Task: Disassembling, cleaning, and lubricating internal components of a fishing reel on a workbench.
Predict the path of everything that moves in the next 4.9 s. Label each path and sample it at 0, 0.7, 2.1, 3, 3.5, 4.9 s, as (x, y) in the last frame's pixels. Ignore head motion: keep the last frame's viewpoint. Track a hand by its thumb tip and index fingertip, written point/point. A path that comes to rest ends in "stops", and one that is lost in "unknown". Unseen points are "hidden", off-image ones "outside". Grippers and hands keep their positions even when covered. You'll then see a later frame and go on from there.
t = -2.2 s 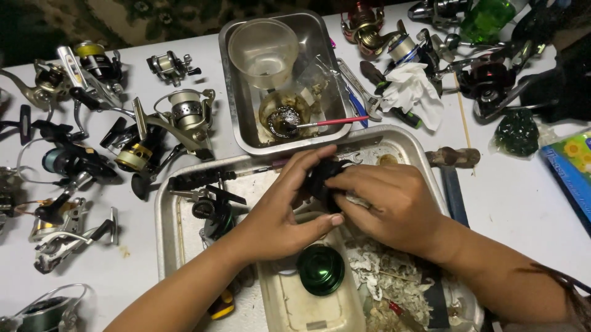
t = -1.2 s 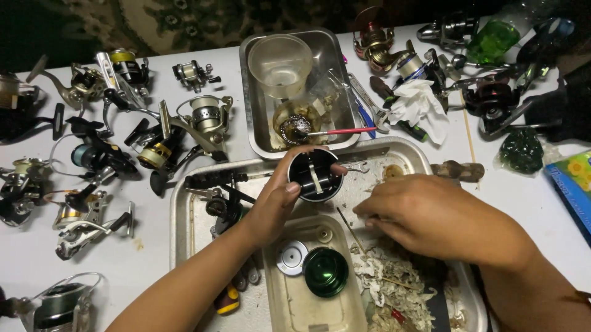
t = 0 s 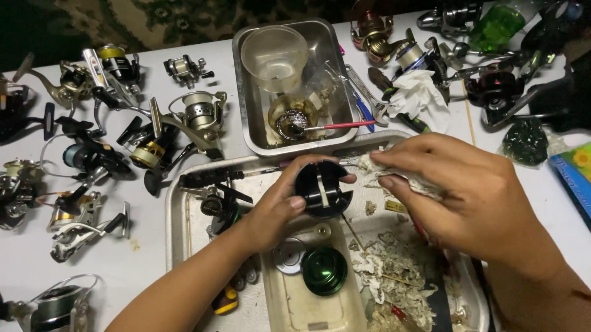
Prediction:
black reel rear cover with cream thumb button: (323, 188) (336, 191) (316, 161) (317, 183) (325, 201) (313, 155)
small twisted wad of white tissue: (397, 176) (360, 201) (383, 190) (367, 261) (355, 195) (371, 247)
left hand: (307, 199)/(335, 168) (349, 220)/(338, 169) (326, 192)/(312, 129) (309, 207)/(326, 152) (312, 216)/(341, 172) (294, 157)/(302, 130)
right hand: (385, 187)/(374, 156) (350, 193)/(352, 198) (340, 194)/(344, 185) (370, 287)/(353, 266) (366, 221)/(341, 200) (350, 197)/(346, 125)

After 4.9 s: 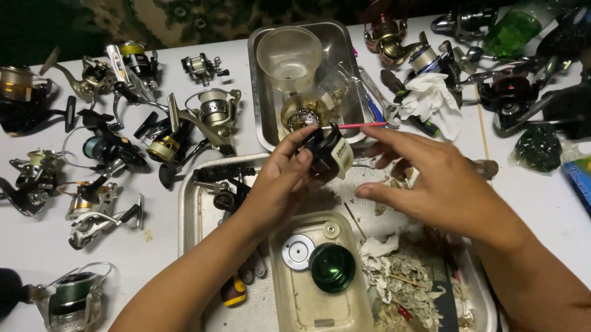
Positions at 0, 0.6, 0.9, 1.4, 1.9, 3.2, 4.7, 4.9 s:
black reel rear cover with cream thumb button: (327, 153) (345, 158) (336, 151) (340, 163) (326, 197) (354, 186) (371, 213) (374, 218)
left hand: (309, 154)/(316, 129) (336, 180)/(336, 152) (336, 182)/(325, 141) (327, 211)/(321, 149) (300, 231)/(329, 192) (383, 251)/(343, 152) (346, 202)/(371, 180) (345, 198)/(375, 186)
right hand: (363, 195)/(361, 125) (356, 183)/(359, 154) (359, 171)/(356, 146) (364, 202)/(364, 157) (354, 229)/(352, 217) (384, 204)/(377, 192) (387, 197)/(379, 195) (390, 208)/(363, 186)

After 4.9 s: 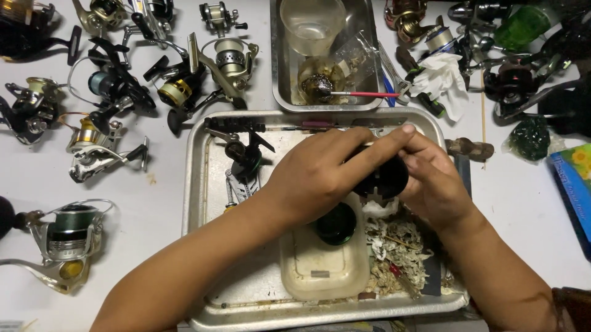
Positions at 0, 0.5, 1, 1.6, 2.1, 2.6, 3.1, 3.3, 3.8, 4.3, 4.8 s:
black reel rear cover with cream thumb button: (382, 177) (378, 171) (334, 253) (319, 269) (314, 265) stops
black and green reel body with crank handle: (245, 157) (245, 157) (245, 157) (245, 157) (245, 153) (250, 145) (362, 157) (372, 148) (383, 141) (391, 145) (385, 151)
left hand: (363, 150)/(401, 131) (369, 150)/(398, 121) (221, 140)/(218, 111) (238, 186)/(230, 134) (248, 182)/(237, 138) (250, 177)/(243, 125) (347, 180)/(371, 128) (376, 179)/(384, 118) (344, 139)/(327, 137) (351, 158)/(353, 129) (342, 148)/(340, 134)
right hand: (406, 160)/(379, 144) (391, 189)/(378, 142) (350, 288)/(325, 236) (328, 294)/(303, 252) (327, 290)/(300, 246) (355, 199)/(347, 161) (378, 156)/(373, 128) (396, 140)/(390, 120) (411, 125)/(396, 112) (409, 129)/(385, 121) (401, 131)/(380, 123)

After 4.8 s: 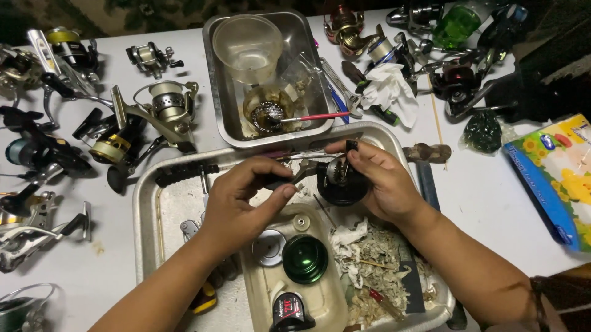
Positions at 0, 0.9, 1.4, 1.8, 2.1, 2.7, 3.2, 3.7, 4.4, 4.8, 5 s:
black and green reel body with crank handle: (341, 178) (339, 170) (340, 174) (335, 182) (336, 182) (333, 189) stops
left hand: (290, 190)/(287, 174) (297, 188)/(297, 172) (298, 192)/(300, 175) (312, 214)/(308, 180) (312, 216)/(309, 179) (293, 194)/(300, 178) (293, 186)/(300, 169) stops
right hand: (353, 155)/(332, 148) (354, 150)/(333, 143) (355, 151)/(333, 144) (342, 162)/(321, 162) (343, 160)/(322, 160) (336, 167)/(316, 168) (344, 167)/(319, 165) stops

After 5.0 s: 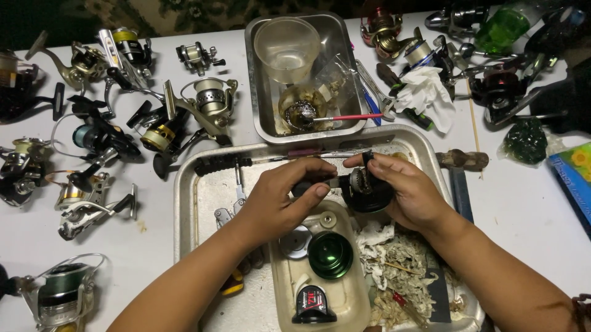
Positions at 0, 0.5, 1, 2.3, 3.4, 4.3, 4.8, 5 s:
black and green reel body with crank handle: (365, 187) (366, 182) (369, 183) (330, 159) (341, 157) (346, 158) (345, 160) (341, 161)
left hand: (327, 185)/(333, 167) (335, 197)/(341, 165) (336, 205)/(342, 152) (324, 188)/(320, 132) (284, 180)/(287, 161) (290, 180)/(292, 164) (309, 214)/(316, 195) (295, 219)/(301, 202)
right hand: (375, 167)/(350, 162) (377, 162)/(356, 155) (386, 153)/(362, 144) (381, 153)/(363, 124) (371, 165)/(361, 144) (371, 168)/(357, 147) (368, 165)/(355, 146) (366, 170)/(353, 150)

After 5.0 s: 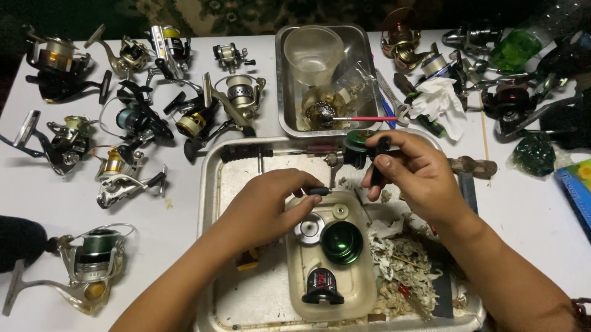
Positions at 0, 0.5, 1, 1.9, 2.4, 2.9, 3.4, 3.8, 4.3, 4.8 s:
black and green reel body with crank handle: (359, 149) (354, 155) (370, 154) (369, 157) (350, 158) (357, 165) (356, 165) (354, 174) (362, 198) (370, 182)
left hand: (315, 199)/(321, 185) (309, 141)/(311, 127) (316, 170)/(322, 157) (359, 179)/(344, 114) (341, 162)/(343, 146) (342, 162)/(356, 147) (345, 176)/(354, 150) (339, 174)/(363, 151) (347, 193)/(359, 210) (346, 189)/(351, 159)
right hand: (381, 158)/(370, 141) (377, 168)/(365, 151) (398, 164)/(384, 148) (399, 166)/(379, 148) (406, 159)/(402, 144) (378, 179)/(381, 154) (376, 176)/(377, 154) (365, 203)/(374, 161) (364, 237)/(371, 163) (370, 217)/(386, 150)

